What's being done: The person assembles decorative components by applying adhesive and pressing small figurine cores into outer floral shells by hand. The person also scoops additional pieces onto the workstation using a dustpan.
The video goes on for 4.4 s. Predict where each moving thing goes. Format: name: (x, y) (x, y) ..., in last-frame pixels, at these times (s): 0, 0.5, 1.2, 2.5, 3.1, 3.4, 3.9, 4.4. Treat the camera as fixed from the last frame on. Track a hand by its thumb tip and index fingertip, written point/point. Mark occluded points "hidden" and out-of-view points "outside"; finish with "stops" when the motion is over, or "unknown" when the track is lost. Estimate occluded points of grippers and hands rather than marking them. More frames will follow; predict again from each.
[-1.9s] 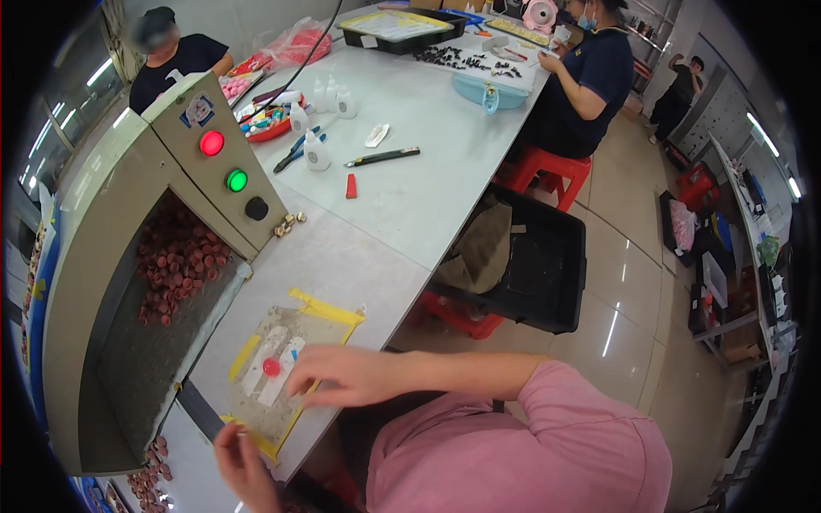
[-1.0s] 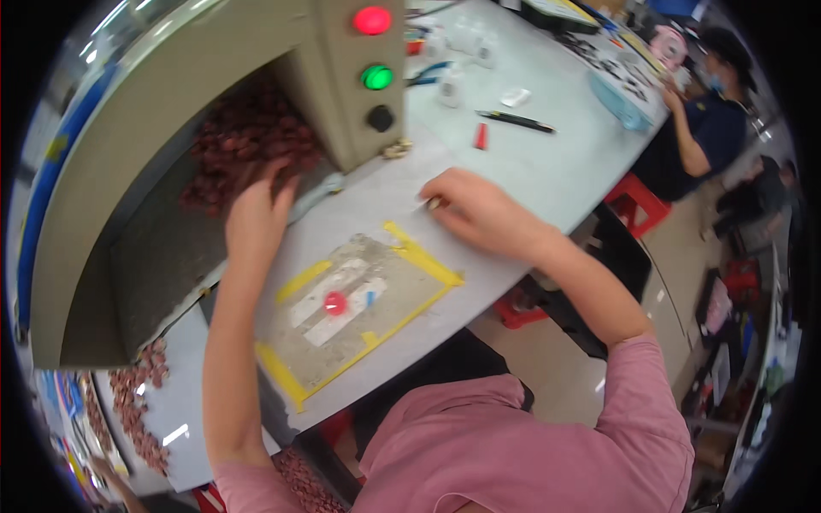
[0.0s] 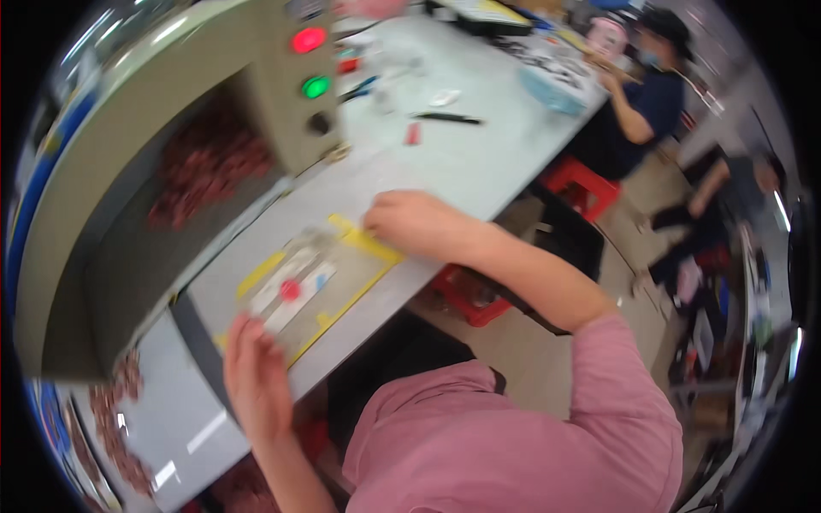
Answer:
pink floral shell: (260, 328) (266, 330) (271, 323) (285, 332) (300, 329) (308, 325) hidden hidden
small cream and brown figurine core: (341, 242) (320, 273) (289, 292) (287, 331) (306, 329) (305, 328) hidden hidden
left hand: (251, 340)/(245, 312) (256, 340)/(261, 315) (261, 332)/(264, 310) (285, 335)/(269, 305) (293, 325)/(285, 291) (287, 315)/(294, 289) (207, 345)/(195, 337) (125, 410)/(118, 401)
right hand: (385, 234)/(376, 227) (333, 270)/(322, 262) (303, 290)/(293, 283) (290, 350)/(266, 328) (314, 342)/(294, 327) (319, 326)/(297, 316) (363, 297)/(339, 277) (403, 243)/(389, 232)

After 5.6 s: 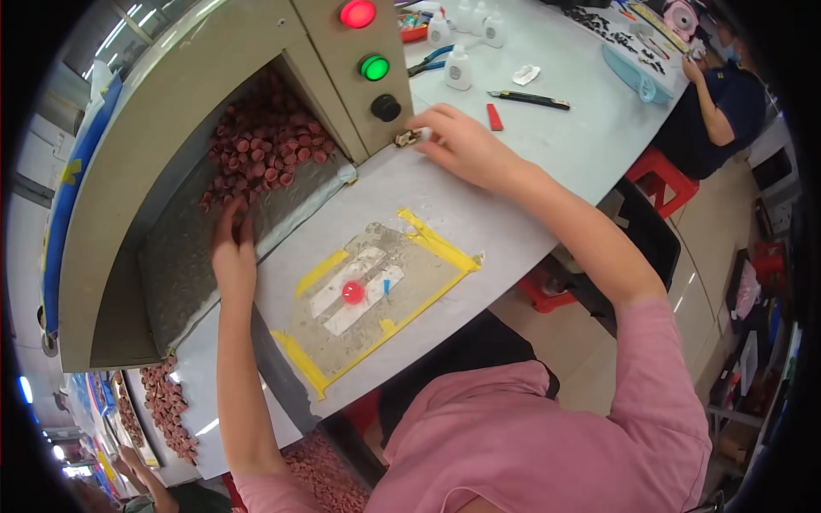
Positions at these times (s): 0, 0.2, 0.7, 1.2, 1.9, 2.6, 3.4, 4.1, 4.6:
pink floral shell: hidden hidden (300, 342) (311, 339) (300, 347) (305, 344) (316, 349) (342, 352) (361, 354)
small cream and brown figurine core: (413, 135) (417, 148) (426, 184) (433, 202) (341, 303) (338, 299) (324, 347) (347, 354) (356, 356)
left hand: (248, 222)/(241, 207) (226, 272)/(228, 261) (292, 351)/(284, 324) (299, 351)/(302, 322) (291, 355)/(292, 326) (297, 353)/(297, 326) (317, 362)/(310, 347) (327, 356)/(316, 311) (340, 355)/(348, 318)
right hand: (427, 146)/(417, 132) (398, 144)/(399, 136) (440, 187)/(435, 183) (443, 203)/(440, 194) (355, 303)/(341, 296) (348, 300)/(338, 292) (333, 353)/(318, 339) (350, 370)/(333, 353) (373, 357)/(352, 345)

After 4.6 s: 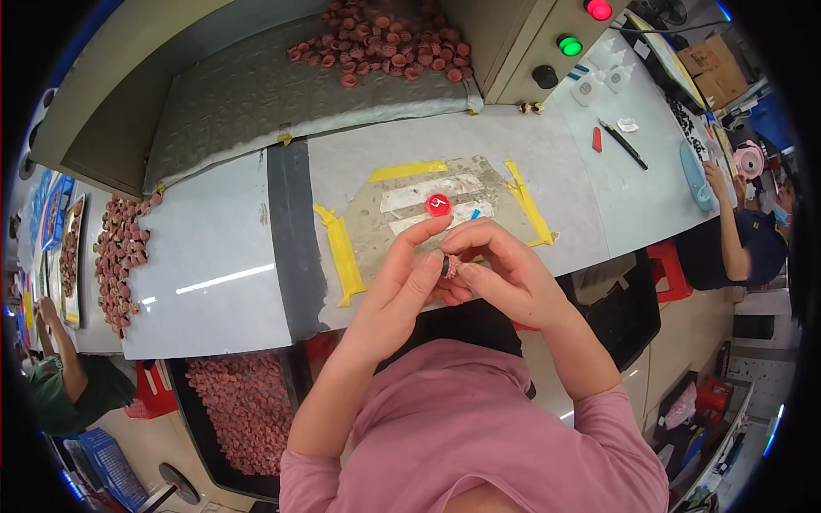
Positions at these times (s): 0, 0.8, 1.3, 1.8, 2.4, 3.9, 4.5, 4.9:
pink floral shell: (453, 265) (455, 287) (454, 286) (462, 279) hidden hidden hidden hidden
small cream and brown figurine core: (446, 265) (451, 287) (451, 286) hidden hidden hidden hidden hidden
pink floral shell: hidden hidden hidden hidden hidden (407, 242) (387, 233) (392, 231)
small cream and brown figurine core: hidden hidden hidden hidden (552, 102) (559, 196) (531, 182) (525, 179)
left hand: (434, 255)/(447, 224) (445, 280)/(445, 235) (444, 278)/(449, 238) (455, 278)/(461, 239) (176, 213)/(156, 191) (406, 246)/(406, 219) (370, 248)/(382, 220) (375, 240)/(390, 213)
right hand: (468, 274)/(454, 251) (470, 287)/(463, 273) (470, 287)/(461, 273) (469, 291)/(463, 272) (563, 123)/(560, 103) (569, 206)/(569, 196) (535, 194)/(532, 178) (538, 184)/(532, 172)

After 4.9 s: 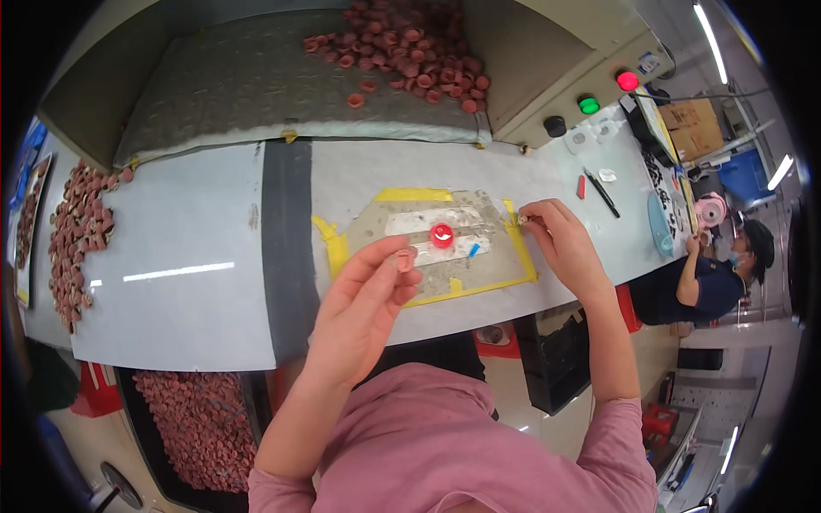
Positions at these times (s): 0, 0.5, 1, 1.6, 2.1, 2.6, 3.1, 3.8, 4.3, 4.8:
pink floral shell: (405, 259) (398, 265) (407, 263) (424, 274) (438, 281) (451, 288) (453, 295) (451, 294) hidden hidden
small cream and brown figurine core: (522, 219) (435, 242) (452, 232) (432, 277) (451, 289) (445, 288) (448, 295) hidden hidden hidden
small cream and brown figurine core: (527, 150) (527, 150) (527, 150) (527, 150) (527, 150) (527, 150) (527, 150) (527, 150) (523, 145) (513, 214)
left hand: (389, 266)/(403, 239) (380, 274)/(395, 246) (391, 268)/(407, 245) (418, 279)/(424, 249) (435, 281)/(425, 233) (436, 271)/(442, 244) (443, 281)/(442, 248) (442, 286)/(442, 253) (141, 215)/(133, 196) (483, 106)/(488, 93)
right hand: (534, 226)/(530, 214) (462, 249)/(446, 233) (468, 238)/(458, 225) (437, 294)/(441, 264) (443, 309)/(440, 275) (461, 299)/(436, 275) (468, 297)/(441, 281) (464, 306)/(437, 285) (547, 163)/(544, 150) (536, 218)/(537, 205)

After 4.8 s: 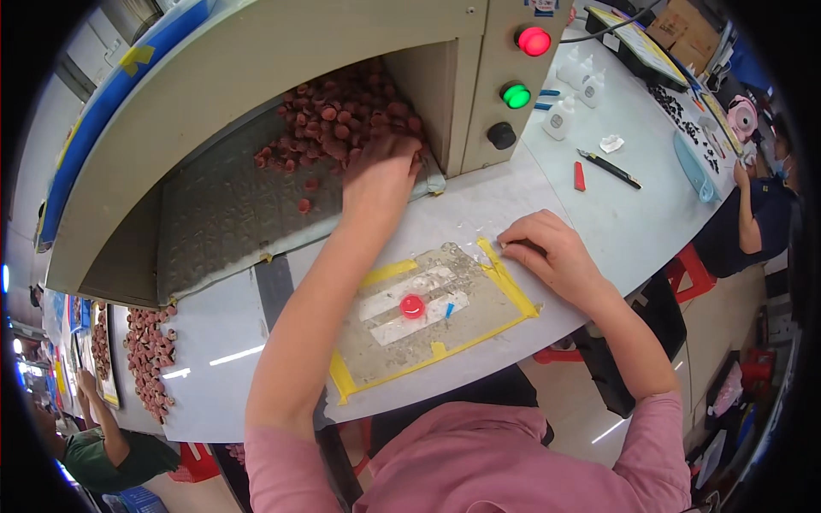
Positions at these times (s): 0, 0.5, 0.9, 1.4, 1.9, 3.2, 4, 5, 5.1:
pink floral shell: hidden hidden (367, 330) (360, 335) (355, 334) (353, 351) hidden (416, 366) (408, 368)
small cream and brown figurine core: (500, 248) (528, 236) (526, 240) (423, 307) (423, 306) (393, 330) (407, 340) (421, 354) (413, 357)
left hand: (418, 158)/(416, 142) (321, 300)/(323, 288) (348, 338)/(357, 311) (348, 347)/(354, 318) (339, 345)/(351, 318) (358, 365)/(349, 349) (356, 360)/(348, 318) (403, 360)/(409, 323) (396, 364)/(401, 328)
right hand: (514, 253)/(510, 239) (543, 247)/(538, 236) (532, 249)/(524, 240) (427, 321)/(410, 310) (426, 320)/(409, 310) (378, 353)/(363, 339) (375, 374)/(364, 348) (427, 368)/(407, 361) (423, 375)/(401, 367)

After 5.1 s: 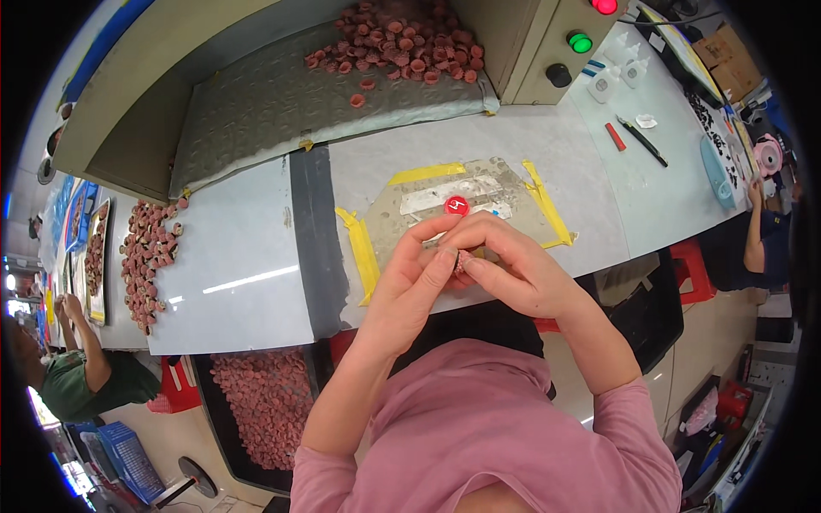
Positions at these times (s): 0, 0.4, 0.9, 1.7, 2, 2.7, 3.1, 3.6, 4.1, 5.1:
light blue dustpan: (717, 173) hidden hidden (733, 181) (736, 176) (652, 143) (659, 110) (736, 175) (716, 168) (698, 161)
batch of cream and brown figurine cores: hidden hidden hidden hidden (729, 169) (601, 156) (544, 126) stops
left hand: (453, 251)/(457, 221) (241, 237)/(234, 225) (159, 228)/(158, 224) (375, 155)/(380, 126) (365, 154)/(369, 127) (346, 162)/(349, 143) unknown
right hand: (478, 268)/(457, 255) (527, 249)/(510, 221) (526, 295)/(517, 287) (736, 188)/(725, 183) (725, 207)/(721, 206) (730, 218)/(714, 201) (760, 172)/(739, 152) (761, 254)/(758, 239) (746, 202)/(747, 197) (597, 196)/(593, 184)

